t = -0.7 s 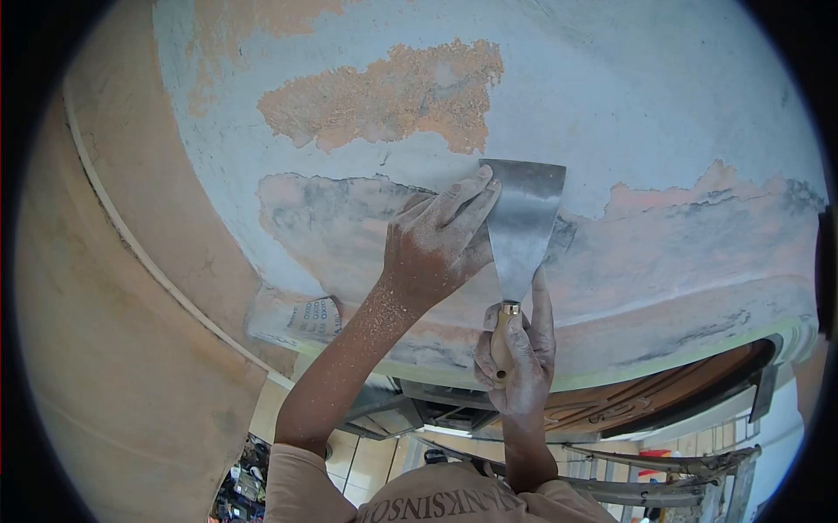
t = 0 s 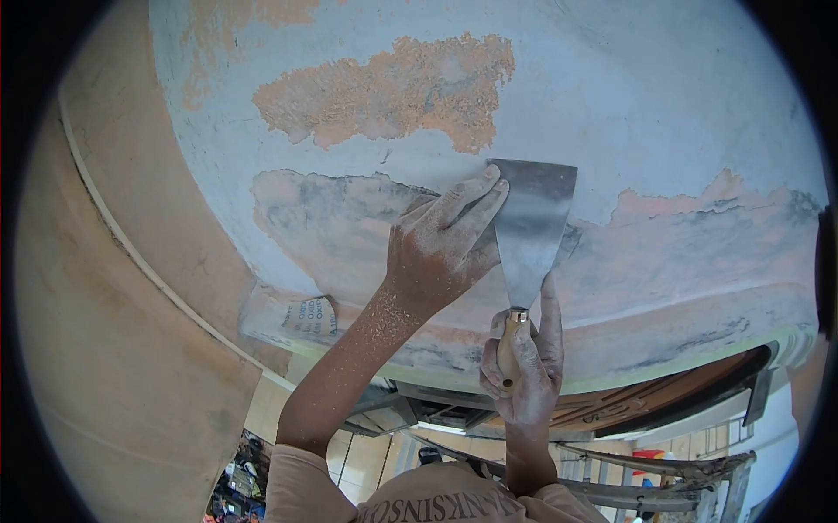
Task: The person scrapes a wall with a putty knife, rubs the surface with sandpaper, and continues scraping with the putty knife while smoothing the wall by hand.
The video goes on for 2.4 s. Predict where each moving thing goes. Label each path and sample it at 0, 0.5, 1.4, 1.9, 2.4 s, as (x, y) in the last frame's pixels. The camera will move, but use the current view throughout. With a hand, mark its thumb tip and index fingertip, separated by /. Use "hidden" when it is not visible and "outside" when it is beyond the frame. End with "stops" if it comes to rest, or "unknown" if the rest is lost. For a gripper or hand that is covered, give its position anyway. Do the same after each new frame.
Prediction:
wide putty knife with wooden handle: (528, 261) (525, 255) (528, 242) (530, 249) (534, 244)
left hand: (496, 232)/(502, 180) (490, 223)/(496, 174) (485, 210)/(498, 164) stops
right hand: (524, 330)/(539, 274) (523, 327)/(536, 270) (523, 316)/(545, 255) (529, 316)/(545, 260) (533, 319)/(550, 260)

